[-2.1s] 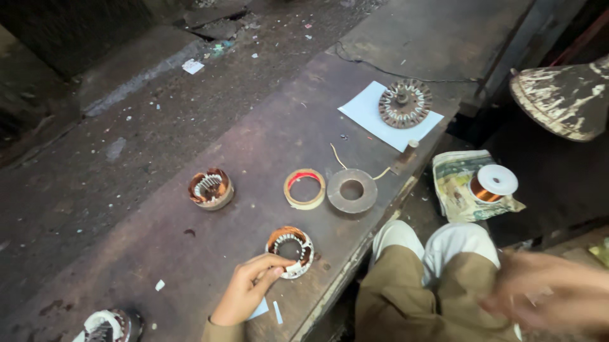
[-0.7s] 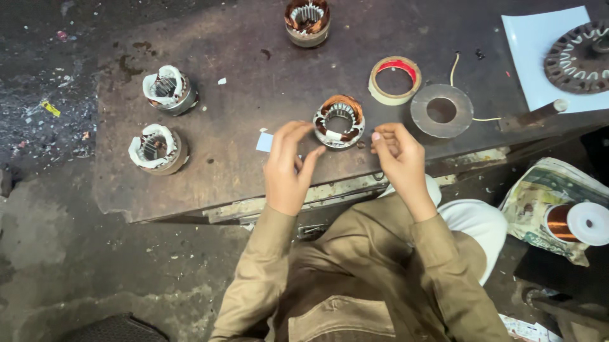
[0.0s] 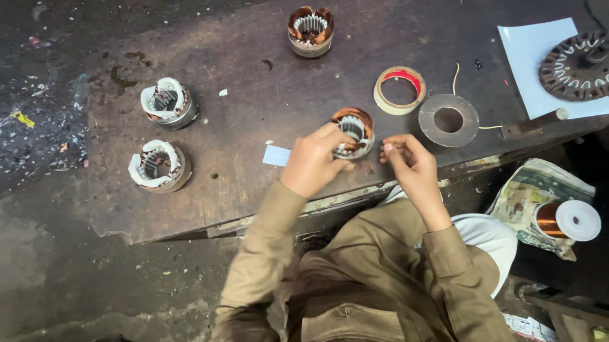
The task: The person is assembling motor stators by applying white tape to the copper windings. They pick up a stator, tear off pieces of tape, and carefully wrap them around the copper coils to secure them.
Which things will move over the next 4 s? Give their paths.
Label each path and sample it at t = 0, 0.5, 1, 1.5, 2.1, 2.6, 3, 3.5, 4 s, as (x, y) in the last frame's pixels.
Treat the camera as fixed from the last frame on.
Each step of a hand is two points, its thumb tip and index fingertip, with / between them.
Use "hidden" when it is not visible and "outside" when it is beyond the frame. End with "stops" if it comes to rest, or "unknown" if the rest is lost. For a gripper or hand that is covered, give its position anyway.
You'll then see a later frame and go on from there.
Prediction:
small stator with copper windings: (350, 133) (335, 143) (349, 141) (343, 146) stops
white tape roll with red core: (400, 90) (400, 90) (400, 90) (400, 90) (400, 90) (397, 86) (367, 192) (378, 254) (376, 206)
left hand: (350, 168)/(349, 145) (338, 170)/(332, 147) (353, 166)/(349, 156) (337, 172)/(337, 160) (339, 166)/(342, 161) (285, 183)/(282, 164) (349, 216)/(337, 173) (361, 220)/(363, 215) (321, 190)/(320, 186)
right hand: (387, 146)/(386, 143) (383, 152)/(386, 148) (380, 159)/(384, 153) (348, 178)/(353, 165) (357, 172)/(354, 159) (378, 109)/(393, 98) (367, 228)/(378, 214) (354, 291)/(371, 254) (366, 234)/(375, 210)

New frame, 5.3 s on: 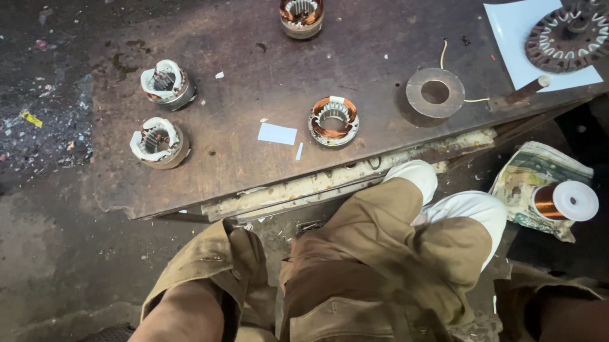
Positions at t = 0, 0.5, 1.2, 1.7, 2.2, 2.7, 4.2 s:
white tape roll with red core: hidden (509, 253) (469, 193) (410, 141) (467, 133) (421, 82) (404, 82)
strip of white tape: hidden hidden hidden (308, 139) outside (220, 149) (286, 155)

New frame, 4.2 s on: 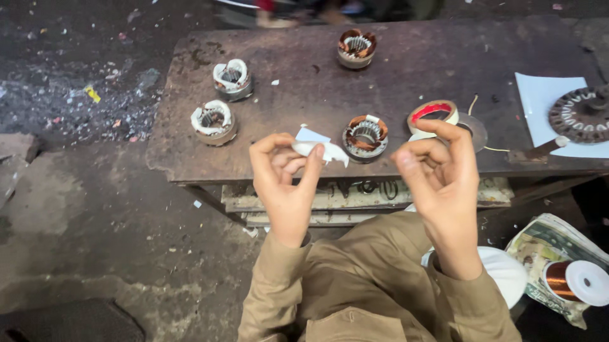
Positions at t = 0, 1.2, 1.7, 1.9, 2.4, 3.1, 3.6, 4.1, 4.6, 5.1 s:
strip of white tape: (322, 151) (443, 182) (435, 189) (441, 208) (410, 204) (371, 199) (358, 186) (388, 234) (346, 230) (332, 227)
left hand: (326, 154)/(293, 138) (444, 193)/(459, 156) (445, 194)/(447, 186) (428, 214)/(435, 205) (396, 252)/(408, 240) (381, 203)/(373, 161) (370, 192)/(372, 170) (379, 226)/(382, 221) (338, 219)/(345, 211) (323, 208)/(328, 203)
right hand: (394, 158)/(418, 122) (454, 195)/(488, 145) (457, 189)/(471, 166) (430, 207)/(450, 189) (374, 219)/(383, 201) (417, 197)/(453, 193) (422, 206)/(432, 210) (396, 215)/(377, 195) (370, 229)/(352, 219) (349, 230)/(337, 212)

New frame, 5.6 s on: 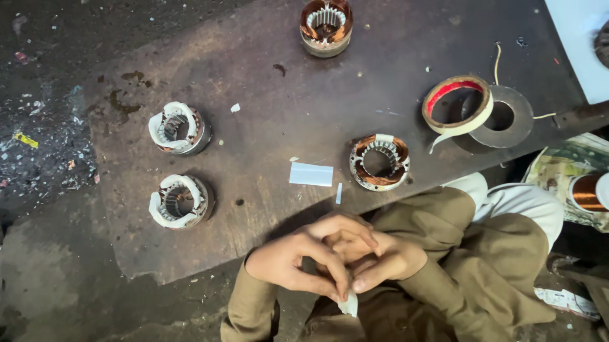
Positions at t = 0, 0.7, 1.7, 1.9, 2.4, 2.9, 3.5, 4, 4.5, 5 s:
small stator with copper windings: (380, 161) (380, 161) (396, 163) stops
strip of white tape: (348, 302) (408, 264) (430, 186) (427, 184) (419, 184) (417, 186) (413, 184) (413, 185) (410, 182) (415, 177)
left hand: (337, 303)/(340, 293) (385, 266)/(396, 254) (405, 184)/(400, 180) (400, 183)/(398, 178) (403, 183)/(399, 171) (400, 160)/(402, 154) (394, 165)/(403, 150) (408, 169)/(417, 156) (402, 164)/(415, 151) (400, 197)/(413, 164)
right hand: (358, 288)/(326, 262) (415, 249)/(397, 218) (443, 190)/(447, 181) (439, 188)/(440, 180) (427, 185)/(428, 180) (421, 184)/(426, 182) (414, 182)/(418, 177) (411, 186)/(419, 178) (411, 186)/(417, 180) (401, 175)/(406, 171)

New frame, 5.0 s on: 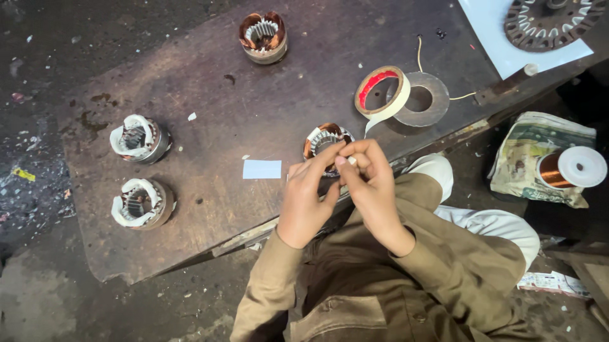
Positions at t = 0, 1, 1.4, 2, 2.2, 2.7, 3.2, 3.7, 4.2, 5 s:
small stator with copper windings: (328, 148) (320, 155) (322, 153) (320, 152) (320, 152) (317, 151) (313, 152) (317, 149) (318, 150) (321, 146)
strip of white tape: (351, 161) (323, 159) (323, 160) (320, 168) (317, 166) (313, 161) (314, 161) (315, 160) (317, 160) (328, 157)
left hand: (337, 180)/(339, 148) (324, 165)/(312, 146) (325, 167)/(315, 154) (328, 173)/(324, 167) (328, 170)/(323, 165) (322, 168)/(318, 161) (317, 165)/(312, 162) (320, 165)/(308, 160) (323, 163)/(315, 157) (329, 157)/(320, 156)
right hand: (339, 161)/(343, 157) (328, 158)/(327, 144) (327, 152)/(332, 142) (350, 219)/(354, 212) (350, 219)/(352, 214) (346, 219)/(348, 216) (343, 221)/(346, 220) (343, 221)/(346, 221) (342, 225)/(344, 223) (329, 150)/(333, 142)

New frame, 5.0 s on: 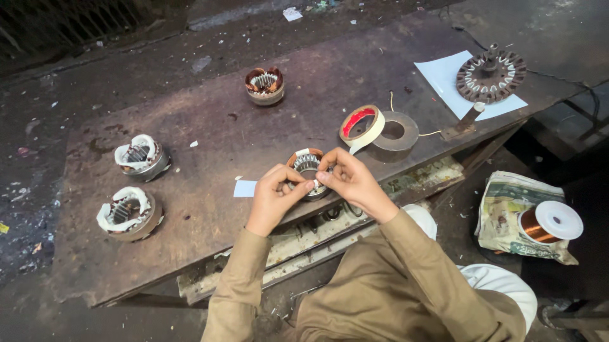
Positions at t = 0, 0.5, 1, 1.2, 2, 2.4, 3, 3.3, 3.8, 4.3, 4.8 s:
left hand: (316, 181)/(307, 181) (320, 185)/(304, 184) (316, 180)/(307, 176) (302, 160)/(296, 145) (311, 171)/(312, 161) (322, 184)/(320, 174) (324, 193)/(319, 180) (323, 199)/(315, 178) (313, 195)/(313, 186) (316, 195)/(305, 187) (296, 173)/(290, 162)
right hand: (316, 175)/(319, 169) (319, 178)/(323, 171) (320, 172)/(331, 155) (319, 147)/(331, 125) (292, 134)/(285, 105) (219, 148)/(253, 154) (216, 142)/(263, 157) (246, 119)/(265, 132) (317, 211)/(315, 173) (322, 186)/(316, 167) (358, 217)/(360, 189)

